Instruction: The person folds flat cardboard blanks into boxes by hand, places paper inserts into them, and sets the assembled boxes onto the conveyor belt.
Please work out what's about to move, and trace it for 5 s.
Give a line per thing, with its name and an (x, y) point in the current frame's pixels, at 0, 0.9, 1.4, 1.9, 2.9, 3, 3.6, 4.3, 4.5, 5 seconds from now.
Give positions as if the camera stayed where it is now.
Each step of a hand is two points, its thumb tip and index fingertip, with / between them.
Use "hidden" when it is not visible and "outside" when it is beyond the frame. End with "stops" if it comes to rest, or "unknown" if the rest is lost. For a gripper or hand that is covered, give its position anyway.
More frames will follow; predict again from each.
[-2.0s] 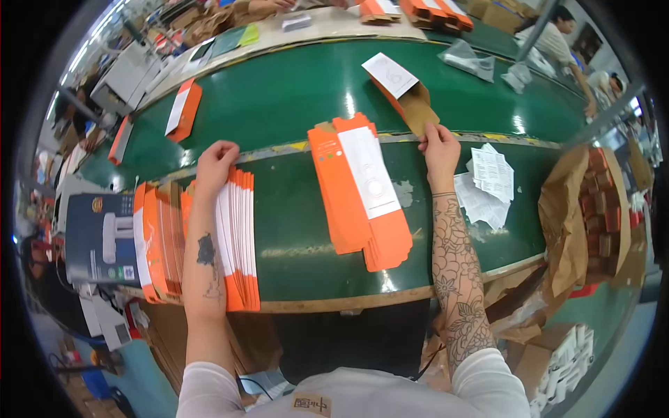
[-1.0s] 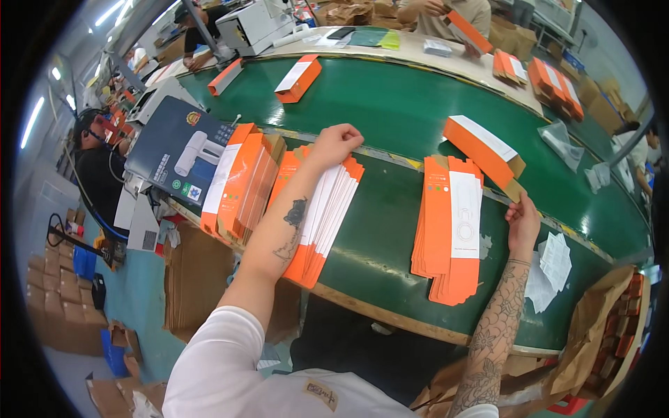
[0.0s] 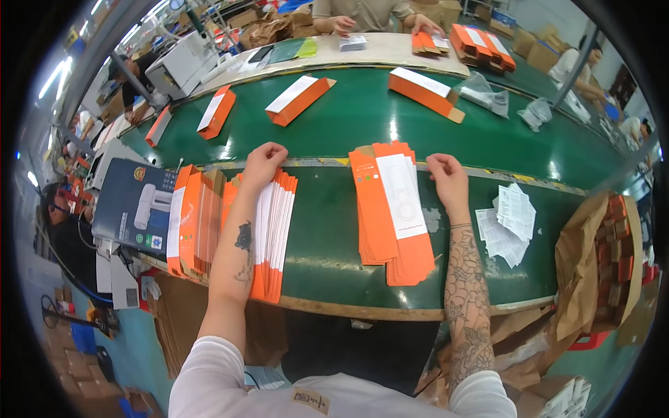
orange and white cardboard box: (391, 209) (391, 209) (391, 209) (391, 209) (403, 189) (410, 188) (390, 117) (405, 124) (423, 140) (416, 132)
left hand: (283, 153)/(282, 153) outside outside (443, 339)/(456, 302) (407, 134)/(384, 118) (414, 134)/(390, 116) (389, 100)/(361, 86) (415, 142)/(408, 68) (432, 181)/(457, 114) (430, 145)/(428, 78)
right hand: (429, 159)/(430, 160) (425, 151)/(429, 151) (431, 152)/(432, 153) (428, 150)/(430, 151) (439, 140)/(439, 135) (448, 137)/(445, 131) (447, 123)/(421, 99) (517, 132)/(475, 86) (478, 133)/(474, 94) (498, 133)/(463, 90)

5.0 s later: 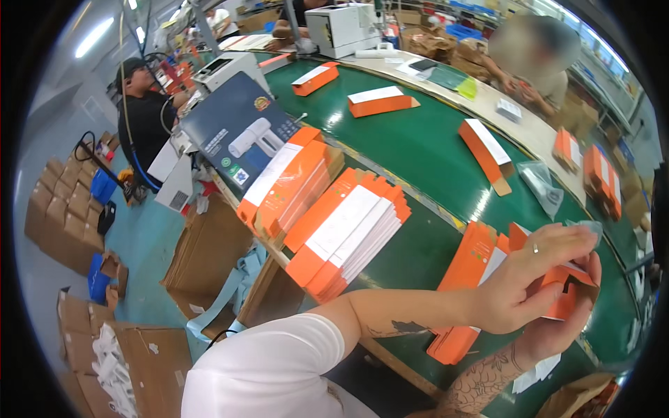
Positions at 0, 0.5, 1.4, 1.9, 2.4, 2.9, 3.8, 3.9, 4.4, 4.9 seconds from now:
orange and white cardboard box: (554, 277) (534, 261) (530, 255) (541, 260) (548, 263) (554, 269) (607, 298) (607, 300) (623, 300) (553, 278)
left hand: (551, 288)/(587, 245) (551, 294)/(562, 293) (547, 274)/(577, 250) (551, 278)/(588, 243) (551, 281)/(587, 240) (555, 292)/(576, 215) (545, 253)/(564, 199) (542, 253)/(561, 204) (545, 264)/(562, 236) (552, 282)/(572, 244)
right hand: (590, 305)/(591, 253) (578, 299)/(582, 279) (567, 282)/(580, 262) (575, 285)/(588, 255) (574, 283)/(589, 256) (581, 289)/(589, 265) (549, 261)/(568, 235) (554, 260)/(571, 234) (566, 270)/(582, 244) (582, 282)/(597, 260)

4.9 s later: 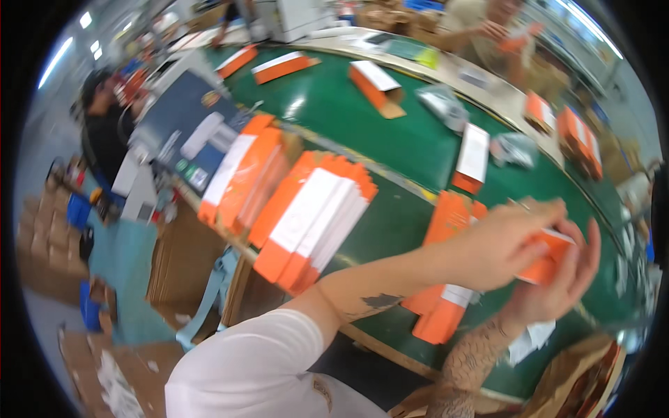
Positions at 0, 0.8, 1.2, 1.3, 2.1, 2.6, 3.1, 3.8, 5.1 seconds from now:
orange and white cardboard box: (544, 256) (537, 192) (548, 172) (554, 183) (531, 197) (518, 198) (514, 197) (499, 203) (504, 203)
white printed paper insert: hidden hidden (540, 308) (544, 311) (592, 243) (573, 211) (553, 201) (558, 187) (555, 188)
left hand: (540, 252)/(559, 207) (528, 217)/(533, 174) (521, 217)/(528, 164) (523, 223)/(534, 172) (502, 233)/(509, 181) (488, 228)/(498, 182) (485, 225)/(497, 177) (477, 232)/(496, 183) (481, 228)/(505, 186)
right hand: (575, 249)/(589, 222) (594, 275)/(598, 244) (543, 317)/(556, 312) (542, 320)/(556, 316) (602, 264)/(602, 256) (583, 224)/(579, 222) (553, 210)/(548, 207) (545, 207)/(555, 199) (546, 211)/(543, 198)

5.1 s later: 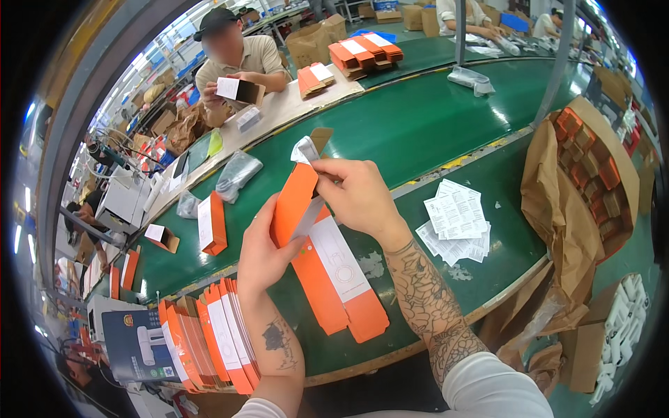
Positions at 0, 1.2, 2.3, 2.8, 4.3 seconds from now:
orange and white cardboard box: (297, 206) (240, 211) (223, 250) (225, 234) (172, 227)
white printed paper insert: (305, 152) (330, 139) hidden hidden hidden
left hand: (302, 241)/(285, 196) (296, 231)/(273, 189) (295, 230)/(289, 190) (301, 228)/(283, 186) (222, 228)/(235, 187)
right hand: (316, 176)/(309, 168) (335, 152)/(327, 144) (334, 229)/(327, 221) (317, 207)/(321, 204) (287, 221)/(284, 184)

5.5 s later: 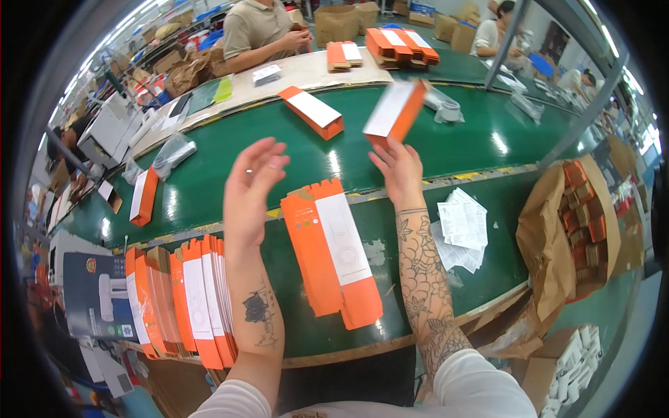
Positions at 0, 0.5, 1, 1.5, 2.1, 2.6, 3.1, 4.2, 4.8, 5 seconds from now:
orange and white cardboard box: (332, 249) (331, 251) (330, 214) (313, 197) (305, 209) (321, 219) (373, 238) (349, 223) stops
left hand: (277, 159)/(275, 141) (313, 209)/(288, 186) (303, 177)/(263, 138) (277, 188)/(246, 144) (267, 180)/(238, 142) (300, 249)/(279, 135) (309, 263)/(328, 149) (372, 223)/(367, 192) (353, 219)/(349, 147) (351, 219)/(348, 142)
right hand: (392, 139)/(399, 141) (331, 200)/(337, 187) (333, 164)/(334, 147) (327, 195)/(327, 165) (341, 221)/(315, 147) (397, 252)/(357, 125) (376, 197)/(381, 128) (399, 185)/(381, 172) (371, 207)/(366, 159) (371, 208)/(368, 161)

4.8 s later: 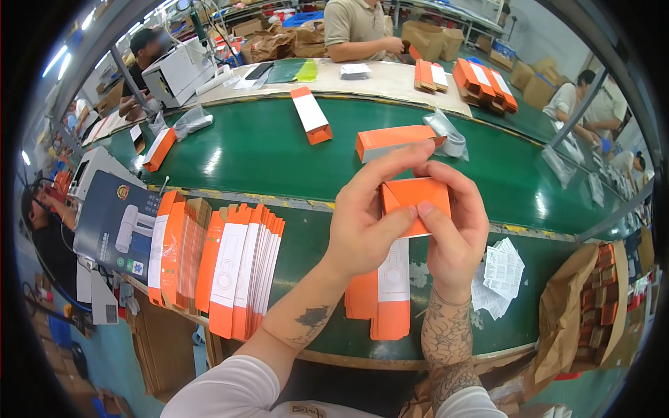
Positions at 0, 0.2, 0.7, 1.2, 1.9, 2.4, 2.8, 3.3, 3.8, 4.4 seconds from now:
orange and white cardboard box: (415, 206) (416, 208) (422, 211) (437, 217) (434, 214) (440, 211) (440, 212) (445, 216) (464, 209) (431, 184)
left hand: (409, 214)/(422, 158) (407, 214)/(422, 154) (414, 214)/(430, 153) (429, 219)/(435, 144) (431, 217)/(422, 137) (437, 211)/(438, 158) (437, 205)/(441, 166) (446, 217)/(445, 166) (404, 164)/(418, 157) (423, 192)/(425, 161)
right hand: (424, 209)/(430, 171) (423, 210)/(431, 172) (430, 210)/(438, 173) (459, 205)/(467, 164) (457, 203)/(469, 160) (459, 198)/(473, 156) (458, 195)/(467, 157) (462, 196)/(466, 168) (476, 192)/(482, 172) (488, 205)/(471, 188)

